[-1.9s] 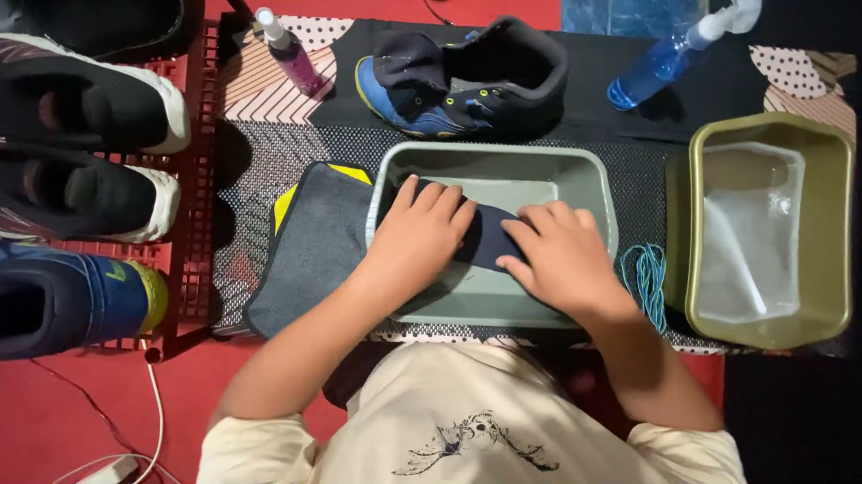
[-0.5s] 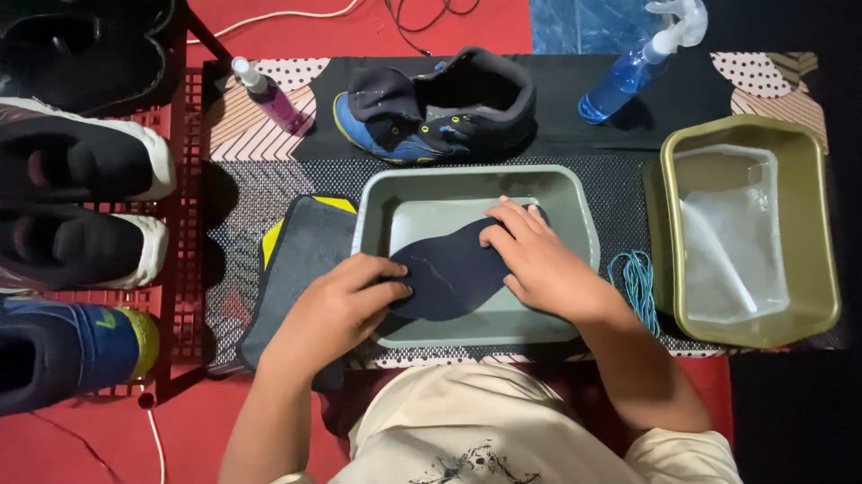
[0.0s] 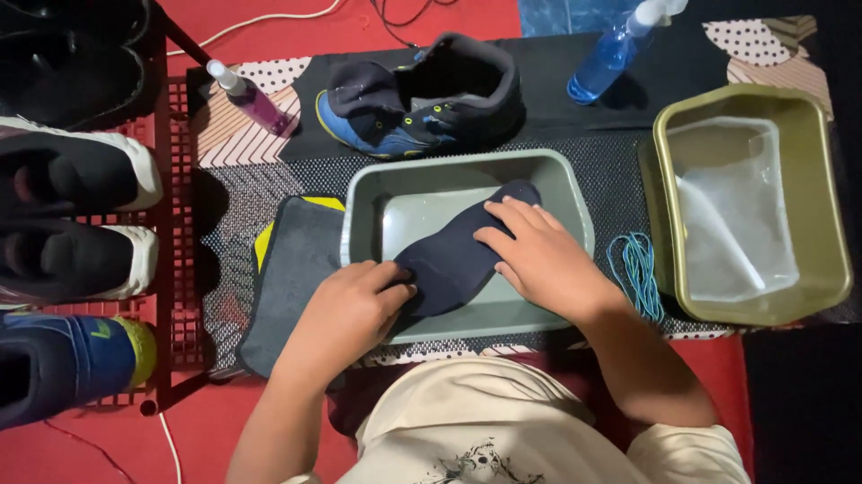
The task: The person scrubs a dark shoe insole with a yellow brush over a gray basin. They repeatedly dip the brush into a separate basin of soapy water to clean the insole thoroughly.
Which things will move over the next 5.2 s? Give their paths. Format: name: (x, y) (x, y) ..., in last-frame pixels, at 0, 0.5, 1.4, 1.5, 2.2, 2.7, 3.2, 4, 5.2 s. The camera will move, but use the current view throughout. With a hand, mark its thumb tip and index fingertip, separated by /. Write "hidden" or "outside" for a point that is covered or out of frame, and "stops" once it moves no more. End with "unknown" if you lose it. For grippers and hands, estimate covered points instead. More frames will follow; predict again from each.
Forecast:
dark shoe insole: (458, 255) (472, 250) (477, 256) (476, 256) (477, 259) (478, 256) (476, 255) (478, 253) (490, 265)
yellow scrub brush: hidden hidden hidden hidden hidden (683, 229) (694, 206) (748, 179) (728, 183)
white scrub brush: (721, 235) (721, 235) (706, 212) (706, 210) (713, 202) (730, 182) (723, 198) stops
left hand: (398, 299)/(401, 299) (401, 307)/(424, 276) (409, 309)/(429, 286) (405, 313)/(429, 286) (397, 314)/(430, 283) (403, 317)/(437, 279) (396, 319)/(435, 278) (397, 314)/(434, 272) (433, 324)/(454, 317)
right hand: (502, 263)/(484, 238) (522, 278)/(511, 264) (682, 244)/(677, 230) (684, 245)/(687, 252) (728, 236)/(718, 195) (727, 208)/(740, 164) (680, 213)/(669, 179) (752, 193)/(757, 174) (745, 210)/(744, 186)

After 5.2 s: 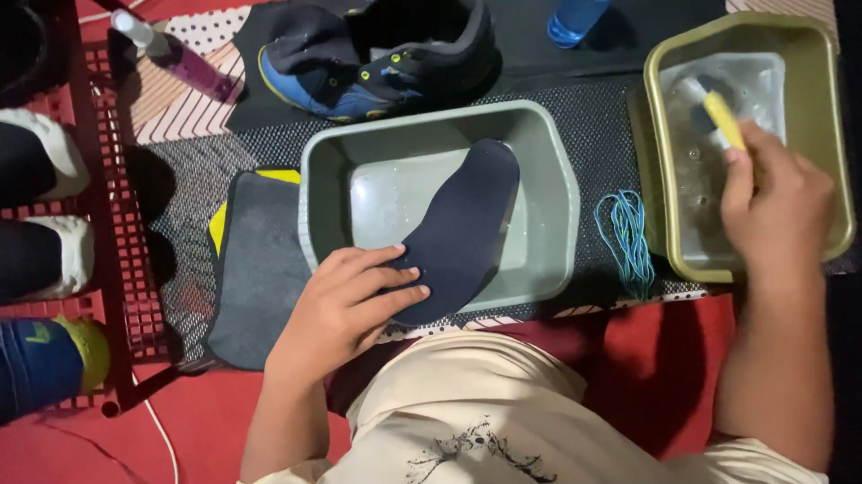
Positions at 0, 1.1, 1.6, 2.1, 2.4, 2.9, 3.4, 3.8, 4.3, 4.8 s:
dark shoe insole: (461, 231) (436, 229) (438, 224) (439, 219) (431, 221) (434, 219) (432, 225) (431, 214) stops
yellow scrub brush: (725, 124) (460, 209) (457, 223) (434, 261) (428, 257) (451, 223) (477, 196) (447, 239) (462, 251) (480, 239)
left hand: (400, 301)/(424, 290) (375, 284)/(373, 303) (384, 283)/(378, 299) (399, 281)/(390, 295) (390, 277)/(377, 303) (390, 282)/(375, 297) (386, 279)/(370, 306) (387, 271)/(370, 302) (385, 276)/(367, 294) (386, 272)/(375, 289)
right hand: (742, 153)/(742, 126) (467, 227)/(450, 194) (464, 239)/(442, 220) (449, 284)/(429, 258) (442, 276)/(410, 249) (492, 229)/(422, 215) (485, 217)/(471, 190) (451, 273)/(428, 238) (489, 266)/(446, 237) (525, 273)/(466, 237)

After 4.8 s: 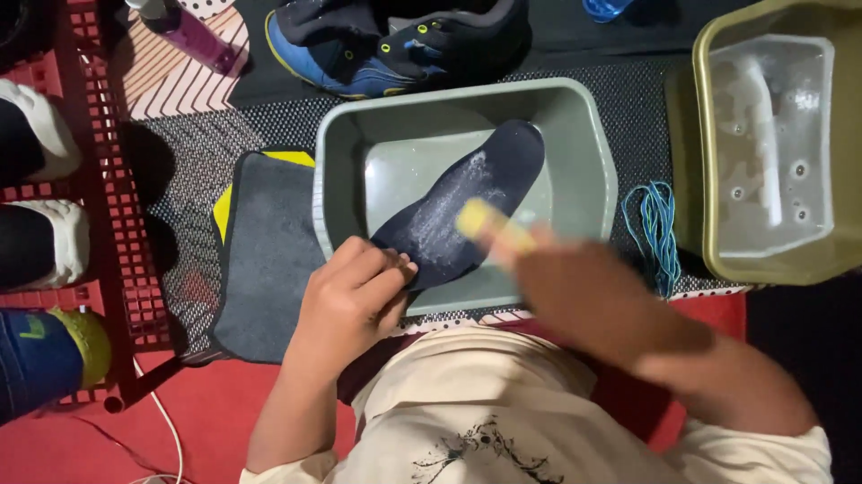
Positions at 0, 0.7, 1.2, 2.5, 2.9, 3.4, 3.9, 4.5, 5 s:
dark shoe insole: (459, 208) (462, 205) (461, 209) (463, 221) (468, 222) (468, 217) (463, 217) (467, 228) (467, 215)
yellow scrub brush: (501, 233) (453, 241) (463, 204) (470, 273) (510, 186) (507, 174) (553, 164) (588, 167) (510, 196)
left hand: (407, 268)/(395, 287) (407, 270)/(398, 283) (406, 269)/(406, 282) (400, 275)/(400, 286) (404, 283)/(412, 287) (417, 288)/(426, 252) (481, 209)/(452, 165) (482, 181)/(484, 187) (454, 172)/(485, 155)
right hand: (548, 270)/(486, 230) (482, 275)/(433, 229) (435, 197)/(472, 246) (494, 299)/(460, 270) (513, 231)/(481, 197) (520, 204)/(498, 162) (552, 191)/(554, 151) (586, 196)/(601, 149) (528, 220)/(514, 192)

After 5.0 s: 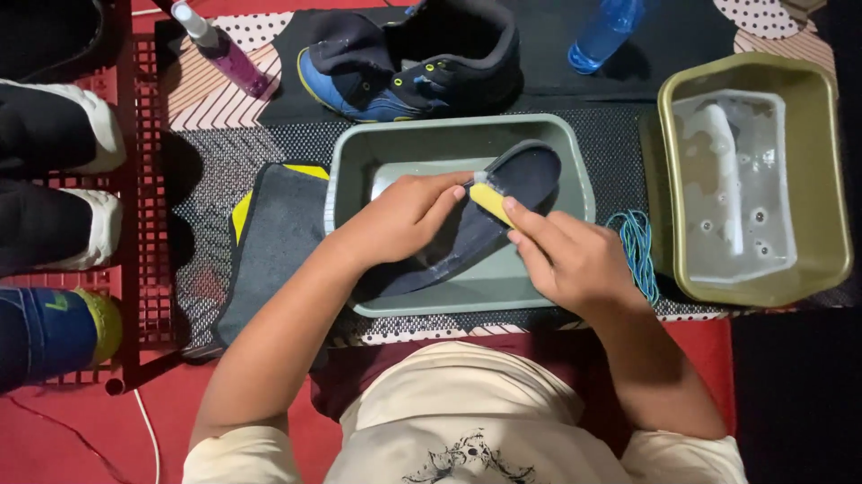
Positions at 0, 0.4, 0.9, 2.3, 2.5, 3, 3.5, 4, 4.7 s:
dark shoe insole: (465, 226) (458, 219) (456, 215) (460, 215) (462, 206) (422, 216) (443, 159) (436, 150) (454, 142)
yellow scrub brush: (504, 211) (521, 180) (489, 225) (520, 179) (514, 177) (481, 222) (453, 271) (451, 280) (465, 240)
left hand: (455, 186)/(483, 176) (446, 183)/(468, 167) (446, 181)/(463, 160) (445, 182)/(464, 162) (436, 176)/(457, 154) (437, 158)/(471, 128) (438, 99)/(468, 62) (403, 79)/(451, 37) (435, 147)/(495, 92)
right hand: (519, 233)/(507, 207) (533, 209)/(527, 182) (505, 244)/(490, 218) (527, 203)/(526, 169) (522, 202)/(523, 171) (494, 245)/(480, 213) (475, 280)/(452, 266) (472, 284)/(446, 277) (491, 241)/(449, 235)

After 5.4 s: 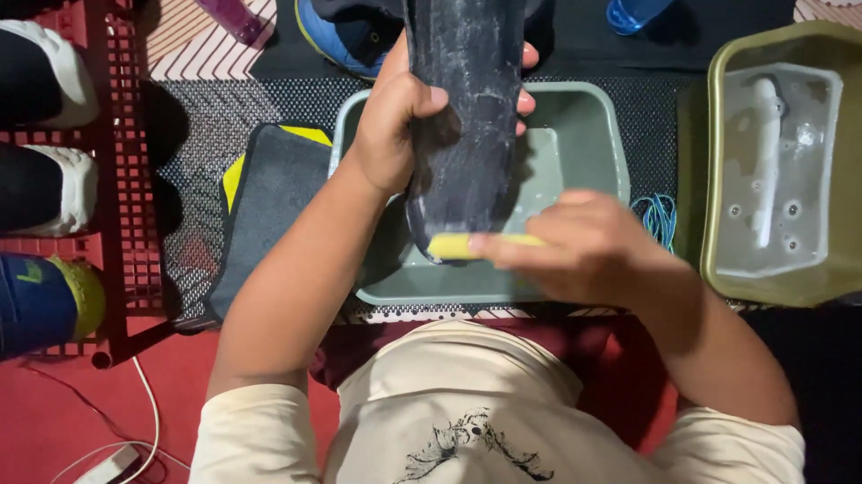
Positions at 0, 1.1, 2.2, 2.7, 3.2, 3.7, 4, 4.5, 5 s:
dark shoe insole: (465, 108) (454, 110) (499, 158) (498, 159) (494, 144) (487, 161) (477, 170) (464, 161) (464, 176)
yellow scrub brush: (485, 246) (549, 228) (622, 100) (599, 112) (545, 146) (535, 170) (500, 189) (483, 200) (509, 181)
gray plastic basin: (480, 194) (480, 194) (480, 194) (480, 194) (480, 194) (480, 194) (472, 204) (471, 204) (477, 221)
left hand: (446, 104)/(504, 40) (434, 100)/(500, 35) (487, 66)/(566, 146) (494, 66)/(564, 142) (483, 53)/(543, 59) (489, 44)/(539, 20) (490, 41)/(527, 47) (473, 44)/(523, 45) (457, 51)/(503, 52)
right hand: (512, 248)/(474, 249) (571, 249)/(554, 226) (615, 129)/(639, 87) (598, 142)/(625, 103) (558, 170)/(560, 135) (543, 185)/(546, 154) (525, 201)/(514, 183) (502, 203)/(494, 194) (535, 184)/(522, 166)

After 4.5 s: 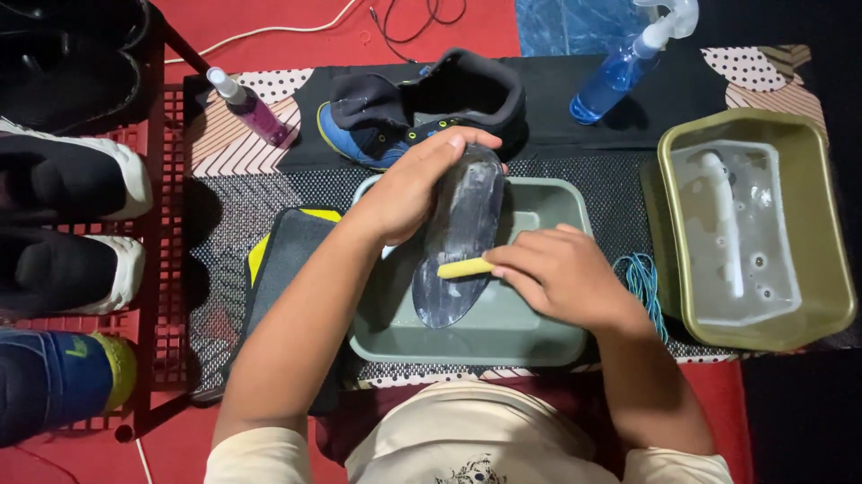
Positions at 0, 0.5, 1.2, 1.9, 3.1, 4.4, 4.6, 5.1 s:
dark shoe insole: (461, 235) (462, 246) (454, 271) stops
yellow scrub brush: (480, 266) (501, 249) (506, 274) (489, 243) (496, 266) (469, 288) (478, 285) (498, 237)
gray plastic basin: (469, 270) (475, 285) (471, 310) stops
left hand: (462, 147)/(502, 145) (450, 149)/(487, 148) (446, 181)/(481, 179) (450, 187)/(487, 185) (448, 183)/(487, 180) (448, 184)/(484, 181) (445, 180)/(483, 180) (446, 176)/(482, 174)
right hand: (497, 268)/(489, 261) (523, 251)/(511, 236) (526, 274)/(517, 262) (514, 252)/(503, 235) (523, 265)/(516, 258) (487, 294)/(496, 288) (507, 286)/(503, 277) (535, 256)/(527, 243)

